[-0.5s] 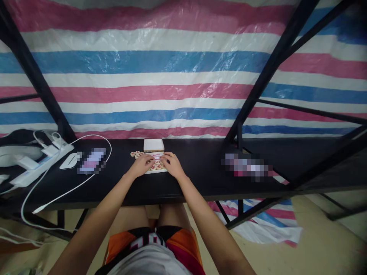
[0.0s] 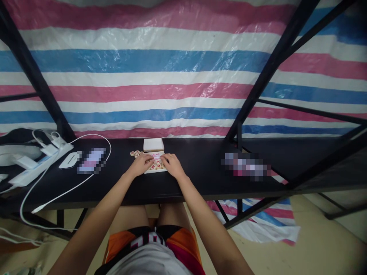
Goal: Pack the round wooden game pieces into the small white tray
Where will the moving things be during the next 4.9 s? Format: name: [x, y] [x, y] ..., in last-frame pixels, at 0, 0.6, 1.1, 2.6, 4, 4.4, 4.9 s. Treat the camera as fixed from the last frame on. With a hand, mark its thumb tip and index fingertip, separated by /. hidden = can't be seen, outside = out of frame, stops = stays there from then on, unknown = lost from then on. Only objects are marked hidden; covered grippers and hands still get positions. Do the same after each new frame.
round wooden game piece: [132, 154] [132, 154] [133, 154] [151, 157] hidden hidden hidden
left hand: [154, 160]/[156, 160] [150, 157]/[151, 157] [136, 156]/[136, 155] [156, 157]/[156, 157] stops

